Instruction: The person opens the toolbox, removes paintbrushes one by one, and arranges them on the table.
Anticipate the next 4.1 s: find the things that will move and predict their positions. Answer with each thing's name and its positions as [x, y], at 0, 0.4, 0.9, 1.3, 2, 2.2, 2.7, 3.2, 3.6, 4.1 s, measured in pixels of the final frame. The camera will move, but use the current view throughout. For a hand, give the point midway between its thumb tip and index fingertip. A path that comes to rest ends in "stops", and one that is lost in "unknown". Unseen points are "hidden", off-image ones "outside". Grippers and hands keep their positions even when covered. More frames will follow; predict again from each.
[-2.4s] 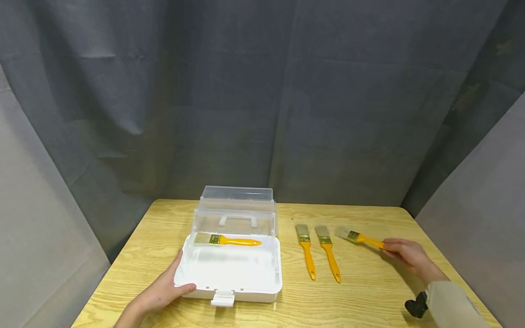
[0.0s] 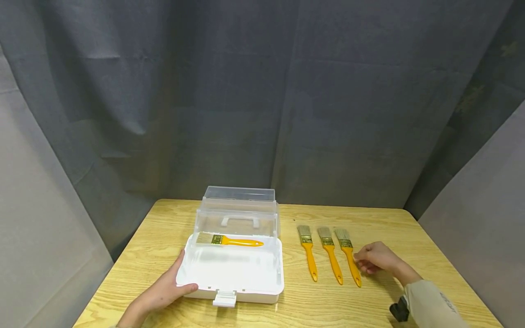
right hand: [359, 256] [339, 239] [309, 227] [290, 227] [265, 235] [263, 237] [262, 240] [259, 236] [254, 227] unknown

